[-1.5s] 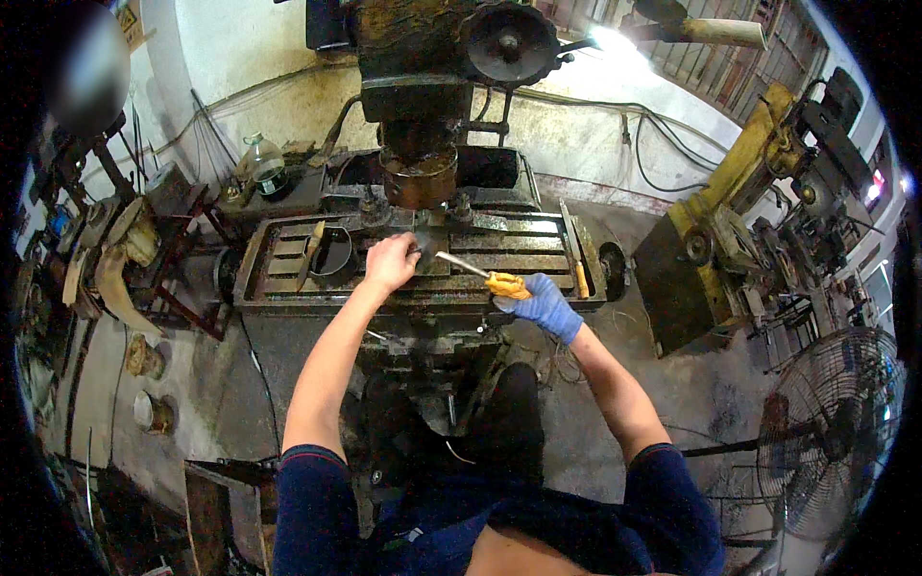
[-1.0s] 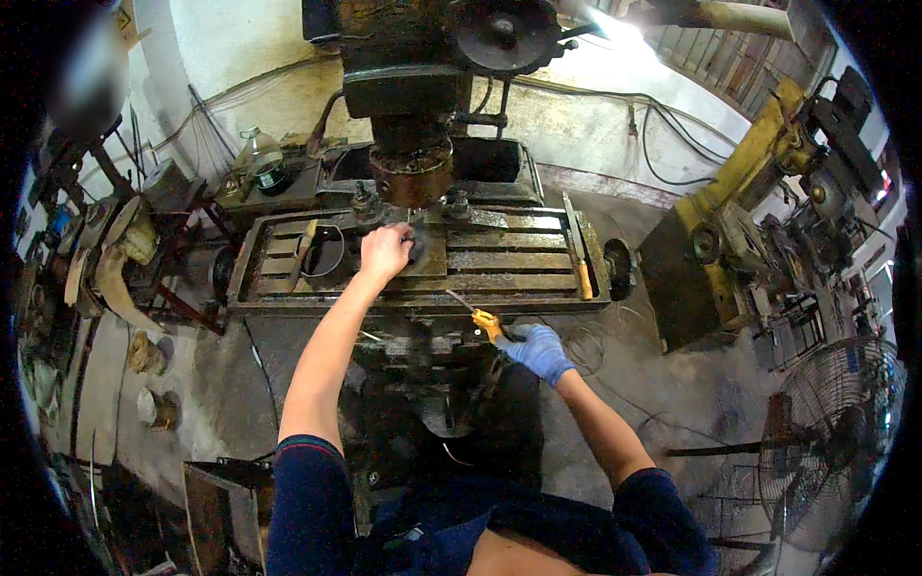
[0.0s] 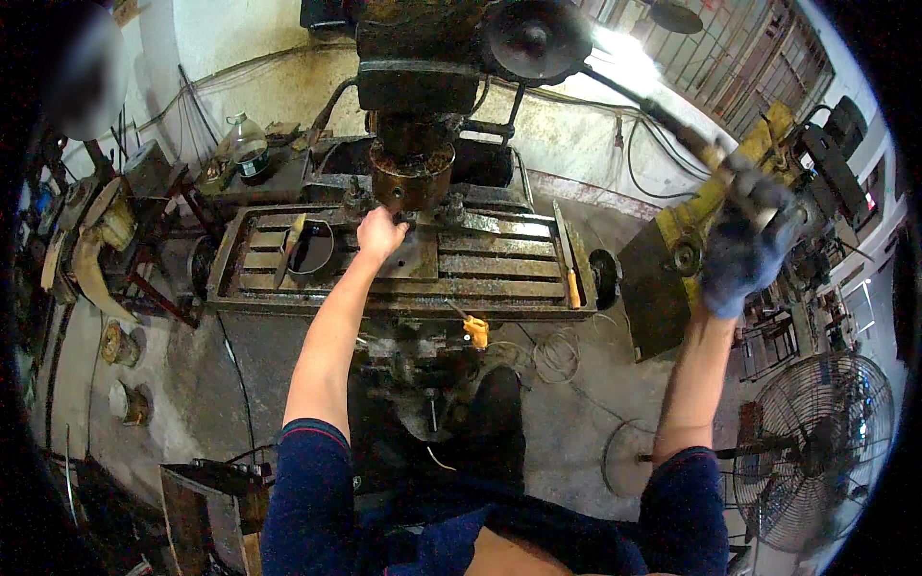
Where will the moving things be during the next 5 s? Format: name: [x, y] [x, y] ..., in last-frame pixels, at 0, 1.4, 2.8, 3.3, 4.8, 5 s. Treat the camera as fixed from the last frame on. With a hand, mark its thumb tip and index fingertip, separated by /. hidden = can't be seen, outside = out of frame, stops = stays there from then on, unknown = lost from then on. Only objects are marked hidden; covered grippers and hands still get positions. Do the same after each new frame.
wooden-handled oil brush: [290, 248] [291, 246] [389, 230] [402, 240] [399, 227] [385, 226]
drill feed lever with pipe handle: [703, 147] [673, 182] [650, 186] [637, 196] [684, 139] [703, 105]
left hand: [405, 226]/[387, 222] [286, 265]/[273, 231] [380, 239]/[381, 234] [384, 252]/[387, 244] [386, 241]/[388, 232] [374, 235]/[373, 224]
right hand: [778, 217]/[755, 200] [719, 238]/[699, 220] [711, 267]/[673, 247] [687, 275]/[655, 254] [750, 204]/[753, 179] [784, 132]/[757, 116]

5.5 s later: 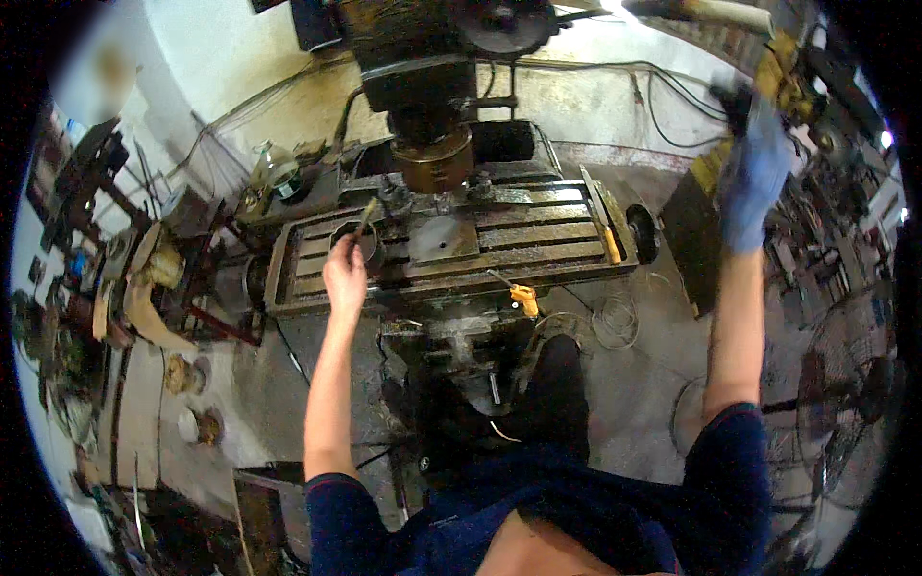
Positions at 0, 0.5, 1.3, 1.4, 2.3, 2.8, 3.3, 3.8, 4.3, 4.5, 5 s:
yellow air blow gun: [521, 295] [525, 291] [482, 235] [473, 227] [415, 424] [429, 409] [423, 424] [424, 387] [526, 260] [536, 246] [523, 295]
wooden-handled oil brush: [362, 225] [336, 245] stops
small metal block: hidden hidden hidden hidden hidden hidden [254, 527] [340, 395] [424, 227] [439, 214] [435, 227]
left hand: [354, 247]/[350, 235] [338, 268]/[325, 256] [325, 356]/[322, 345] [326, 356]/[325, 346] [291, 480]/[283, 468] [286, 548]/[285, 547] [250, 524]/[250, 519] [334, 381]/[345, 384] [425, 223]/[417, 228] [443, 212]/[428, 226] [432, 233]/[432, 222]
right hand: [737, 117]/[741, 94] [531, 313]/[534, 309] [490, 254]/[511, 248] [481, 245]/[503, 239] [449, 434]/[462, 415] [466, 422]/[470, 406] [455, 437]/[459, 418] [448, 410]/[474, 391] [529, 292]/[535, 281] [532, 268]/[536, 257] [531, 305]/[538, 295]

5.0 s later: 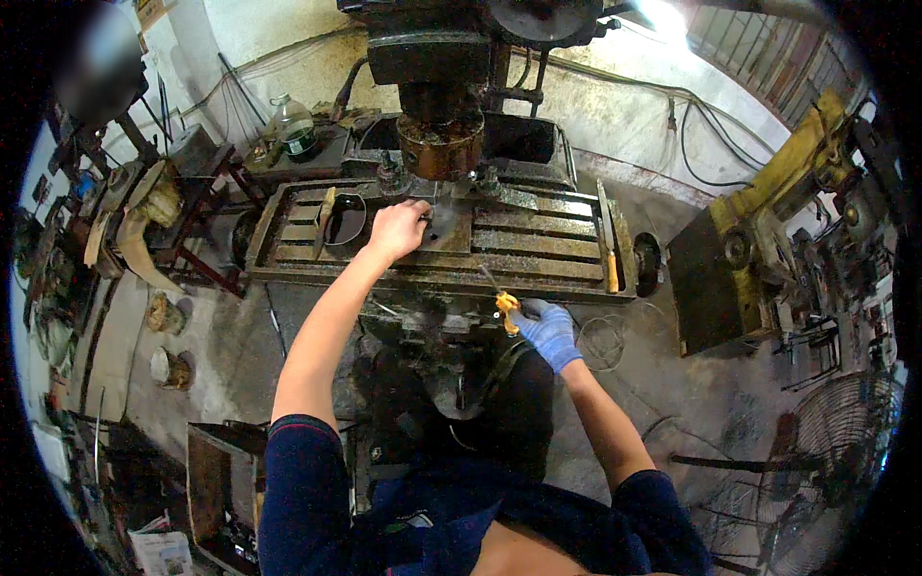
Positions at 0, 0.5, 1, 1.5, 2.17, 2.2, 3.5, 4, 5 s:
drill feed lever with pipe handle: [749, 3] [749, 3] outside [695, 127] [679, 151] [681, 155] [712, 178] [703, 153] [748, 27]
small metal block: [426, 217] [439, 196] [442, 191] [437, 196] [437, 196] [437, 196] hidden hidden hidden
left hand: [424, 223]/[425, 211] [441, 204]/[435, 195] [446, 200]/[434, 189] [442, 201]/[423, 201] [412, 227]/[410, 213] [404, 236]/[405, 221] [232, 516]/[226, 510] [210, 491]/[205, 488] [315, 265]/[334, 269]
right hand: [513, 317]/[522, 307] [577, 320]/[585, 311] unknown

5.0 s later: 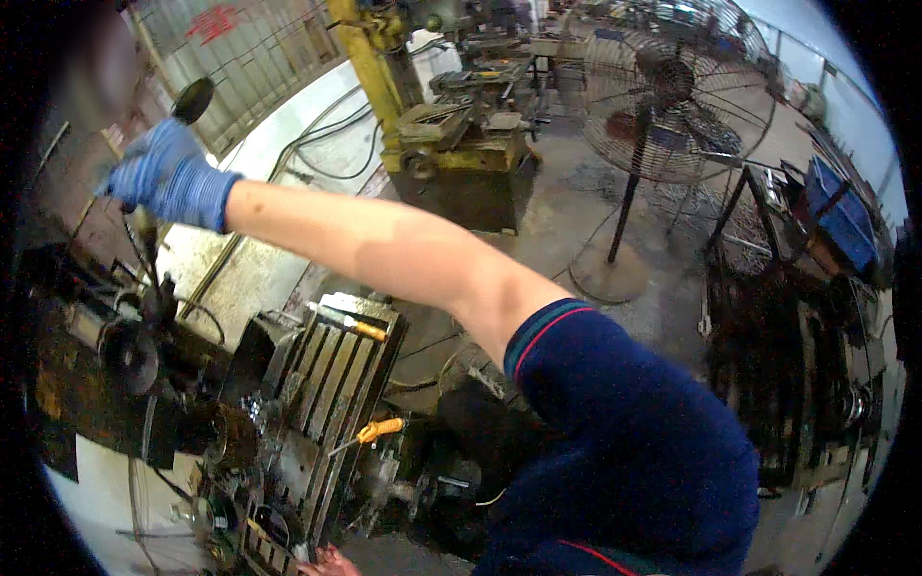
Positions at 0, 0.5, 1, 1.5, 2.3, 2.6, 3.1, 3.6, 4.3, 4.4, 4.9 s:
yellow air blow gun: [375, 429] [371, 435] [359, 449] [382, 538] [297, 445] [343, 463] [345, 422] [369, 439] stops
drill feed lever with pipe handle: [144, 230] [130, 226] [130, 226] [130, 226] [130, 226] [130, 226] [130, 226] [130, 226] [153, 234] [181, 265] [226, 290]
small metal block: [304, 553] hidden hidden hidden outside [304, 545] [273, 480] [265, 467] stops
left hand: [300, 565]/[307, 554] [335, 565]/[335, 556] [341, 570]/[341, 561] outside/[344, 574] [368, 571]/[357, 565] [338, 523]/[324, 520] [294, 470]/[286, 465] [286, 457]/[280, 453] [280, 454]/[274, 462] stops
right hand: [113, 184]/[133, 189] [397, 436]/[406, 426] [379, 461]/[376, 437] [407, 526]/[402, 509] [316, 452]/[321, 437] [370, 470]/[379, 441] [356, 438]/[352, 428] [395, 421]/[393, 405] [185, 153]/[159, 166] [219, 192]/[198, 206] [266, 268]/[275, 272]

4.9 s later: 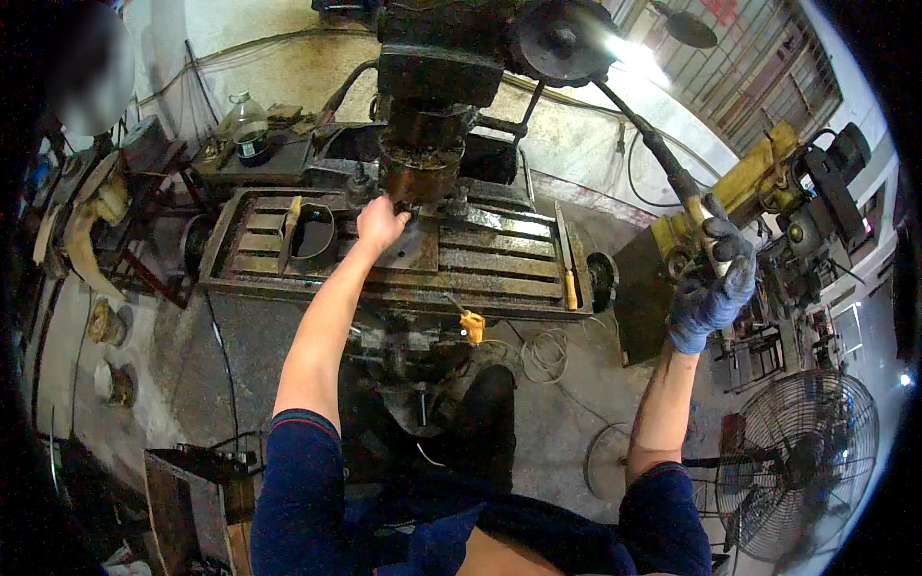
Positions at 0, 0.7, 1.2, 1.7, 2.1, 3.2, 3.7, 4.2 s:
yellow air blow gun: [470, 323] [470, 323] [470, 323] [470, 323] [470, 323] [470, 323] [470, 323] [540, 297]
drill feed lever with pipe handle: [681, 183] [675, 199] [673, 243] [660, 223] [670, 216] [746, 114] [763, 83] [763, 83]
small metal block: hidden hidden hidden hidden hidden [241, 311] [239, 342] [250, 346]
left hand: [407, 216]/[390, 213] [256, 327]/[256, 312] [149, 505]/[144, 498] [187, 563]/[183, 566] [191, 550]/[189, 553] [232, 319]/[231, 314] [225, 331]/[227, 332] [236, 335]/[238, 338]
right hand: [741, 259]/[716, 249] [723, 269]/[693, 262] [673, 248]/[684, 242] [680, 240]/[676, 228] [679, 245]/[692, 233] [798, 140]/[805, 121] [508, 335]/[505, 335] [505, 315]/[517, 305]

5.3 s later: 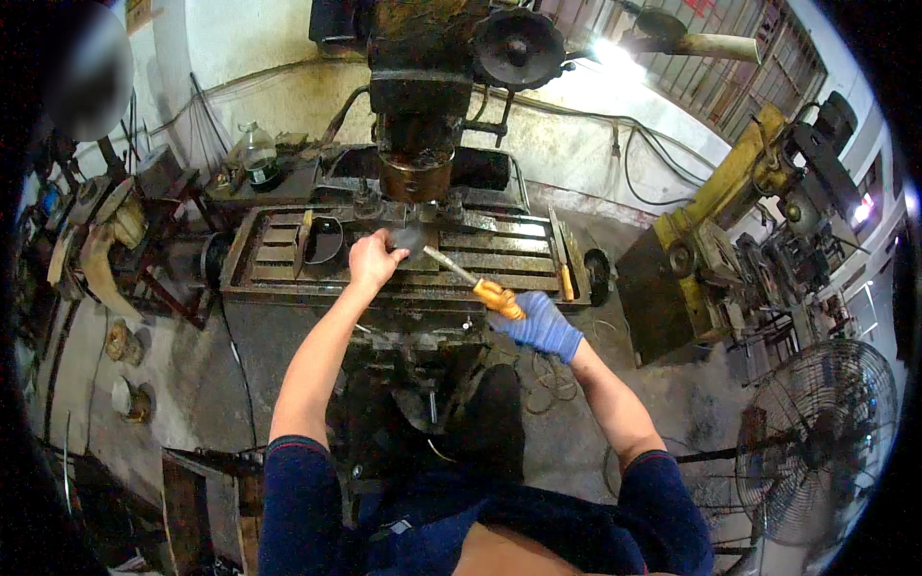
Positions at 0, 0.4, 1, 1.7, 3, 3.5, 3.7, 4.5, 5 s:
yellow air blow gun: [491, 294] [488, 299] [474, 315] stops
wooden-handled oil brush: [303, 242] [303, 242] [303, 242] [303, 242] [301, 236] [357, 235] [385, 223] [399, 231] [403, 234]
drill feed lever with pipe handle: [686, 45] [686, 45] [686, 45] [657, 128] [640, 156] [636, 162] [635, 162] [618, 174] [614, 186]
small metal block: [396, 245] [406, 243] [411, 219] [405, 220] [412, 219] [412, 219] hidden hidden hidden
left hand: [406, 254]/[387, 249] [402, 252]/[399, 242] [413, 229]/[403, 223] [406, 228]/[392, 223] [292, 265]/[288, 249] [332, 245]/[332, 244] [362, 225]/[361, 223] [385, 238]/[385, 233] [383, 242]/[383, 239]
right hand: [489, 325]/[500, 318] [474, 314]/[477, 304] [531, 329]/[541, 314] [751, 182]/[719, 160] [708, 212]/[680, 194] [701, 218]/[673, 212] [706, 218]/[672, 217] [677, 239]/[651, 252] [664, 246]/[638, 252]

